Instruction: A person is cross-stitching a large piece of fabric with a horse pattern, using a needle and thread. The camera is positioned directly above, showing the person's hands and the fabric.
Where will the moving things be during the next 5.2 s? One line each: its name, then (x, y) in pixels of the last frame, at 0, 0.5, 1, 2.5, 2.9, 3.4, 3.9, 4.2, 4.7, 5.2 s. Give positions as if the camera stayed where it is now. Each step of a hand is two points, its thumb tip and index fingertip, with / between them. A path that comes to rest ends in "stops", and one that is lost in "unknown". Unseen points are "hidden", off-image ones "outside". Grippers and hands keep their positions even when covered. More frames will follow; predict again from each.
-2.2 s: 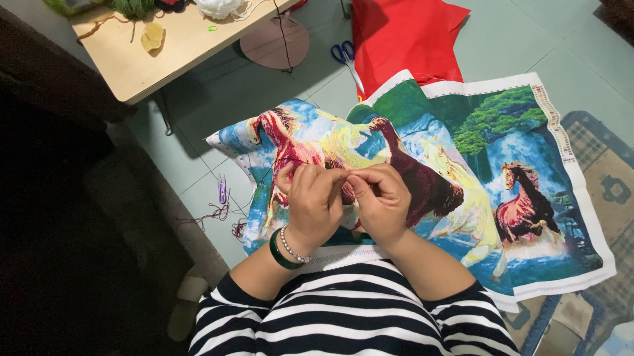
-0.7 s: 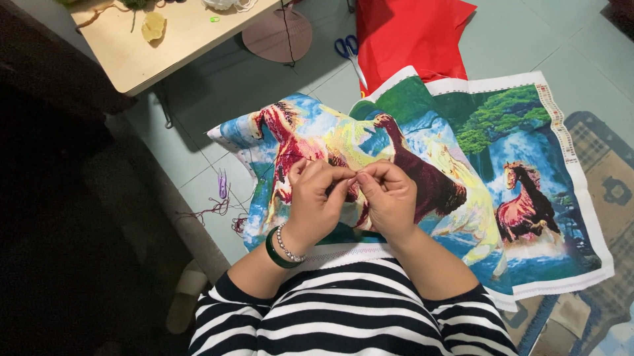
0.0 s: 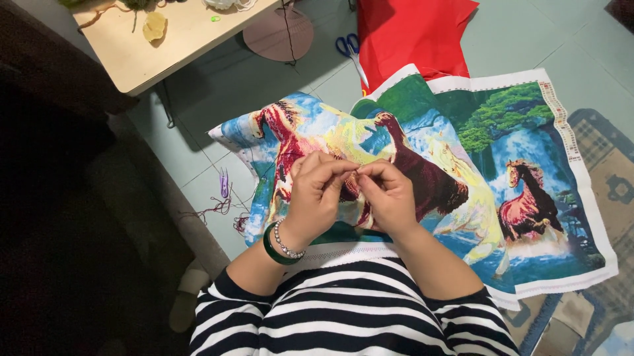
needle with dark red thread: (357, 170) (358, 167) (351, 168) (363, 185) (369, 192) stops
left hand: (347, 171)/(357, 168) (344, 171)/(361, 167) (343, 173)/(351, 172) (358, 188)/(361, 185) (365, 195)/(369, 193) (367, 194)/(373, 191) (363, 191)/(369, 193) (363, 193)/(370, 195) (367, 197)/(371, 195) (362, 193)/(368, 191)
right hand: (357, 176)/(358, 172) (353, 171)/(359, 157) (349, 171)/(354, 165) (386, 173)/(381, 180) (383, 186)/(380, 191) (387, 186)/(385, 192) (387, 188)/(384, 193) (387, 189)/(384, 193) (387, 187)/(384, 191) (389, 184)/(385, 188)

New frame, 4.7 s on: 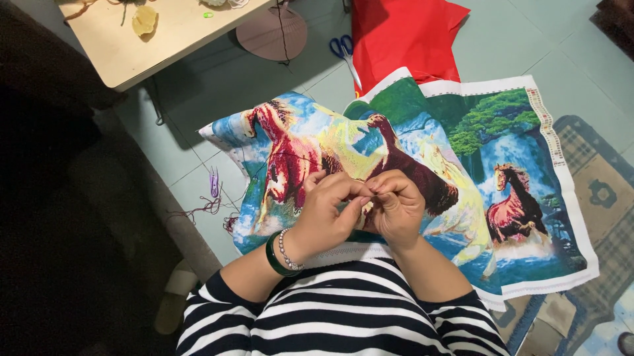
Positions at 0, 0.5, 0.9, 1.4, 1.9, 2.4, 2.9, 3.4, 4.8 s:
right hand: (386, 190)/(383, 194) (387, 187)/(384, 191) (383, 189)/(380, 193) (380, 192)/(378, 195) (378, 194)/(378, 198) (378, 196)/(377, 199) (376, 196)/(375, 199) (373, 195)/(372, 197) (373, 184)/(374, 185)

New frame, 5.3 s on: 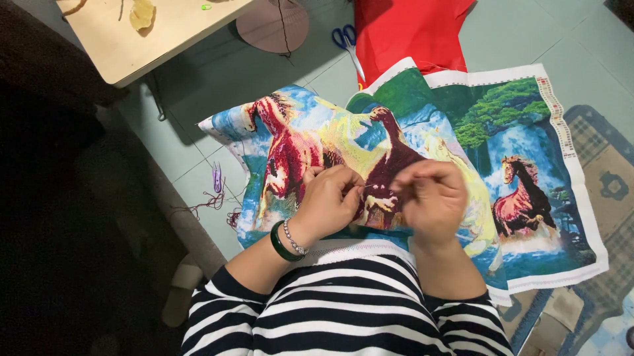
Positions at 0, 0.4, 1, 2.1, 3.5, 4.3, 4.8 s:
needle with dark red thread: (376, 186) (362, 180) (352, 153) (390, 131) (409, 140) (400, 134) (384, 136)
left hand: (359, 191)/(361, 189) (348, 183)/(349, 191) (346, 156)/(343, 134) (173, 186)/(154, 169) (350, 185)/(330, 193) (295, 165)/(262, 183) (225, 171)/(227, 203)
right hand: (418, 172)/(421, 176) (627, 209)/(611, 211) (356, 150)/(347, 132) (484, 80)/(486, 83) (556, 75)/(555, 73) (571, 98)/(558, 106) (565, 103)/(566, 111)

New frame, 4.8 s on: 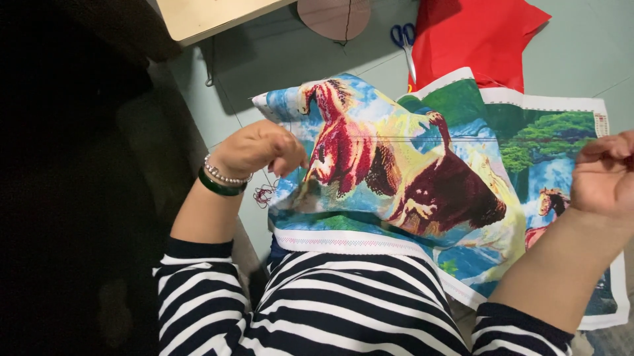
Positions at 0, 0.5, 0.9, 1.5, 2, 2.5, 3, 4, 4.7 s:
needle with dark red thread: (441, 138) (424, 143) (470, 171) (417, 199) (397, 164) (437, 163) (429, 164) (424, 184) (421, 202)
left hand: (287, 141)/(279, 172) (291, 88)/(306, 129) (380, 110)/(421, 112) (376, 120)/(415, 109) (387, 127)/(428, 113) (380, 120)/(407, 129) (405, 130)/(427, 148) (418, 143)/(438, 162) (419, 147)/(434, 164)
right hand: outside (589, 209)/(603, 202) (529, 203)/(533, 205) (424, 260)/(423, 245) (394, 164)/(402, 157) (465, 174)/(459, 176) (432, 170)/(433, 169) (424, 193)/(436, 197) (417, 210)/(433, 216)

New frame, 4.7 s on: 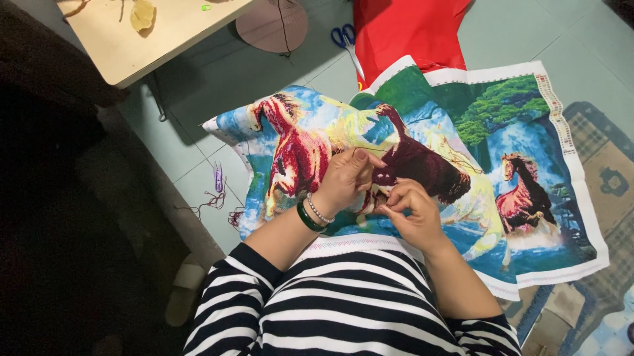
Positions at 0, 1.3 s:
needle with dark red thread: (378, 201) (468, 160)
left hand: (364, 150)/(382, 163) (370, 239)/(354, 229)
right hand: (377, 209)/(393, 212) (493, 152)/(493, 148)

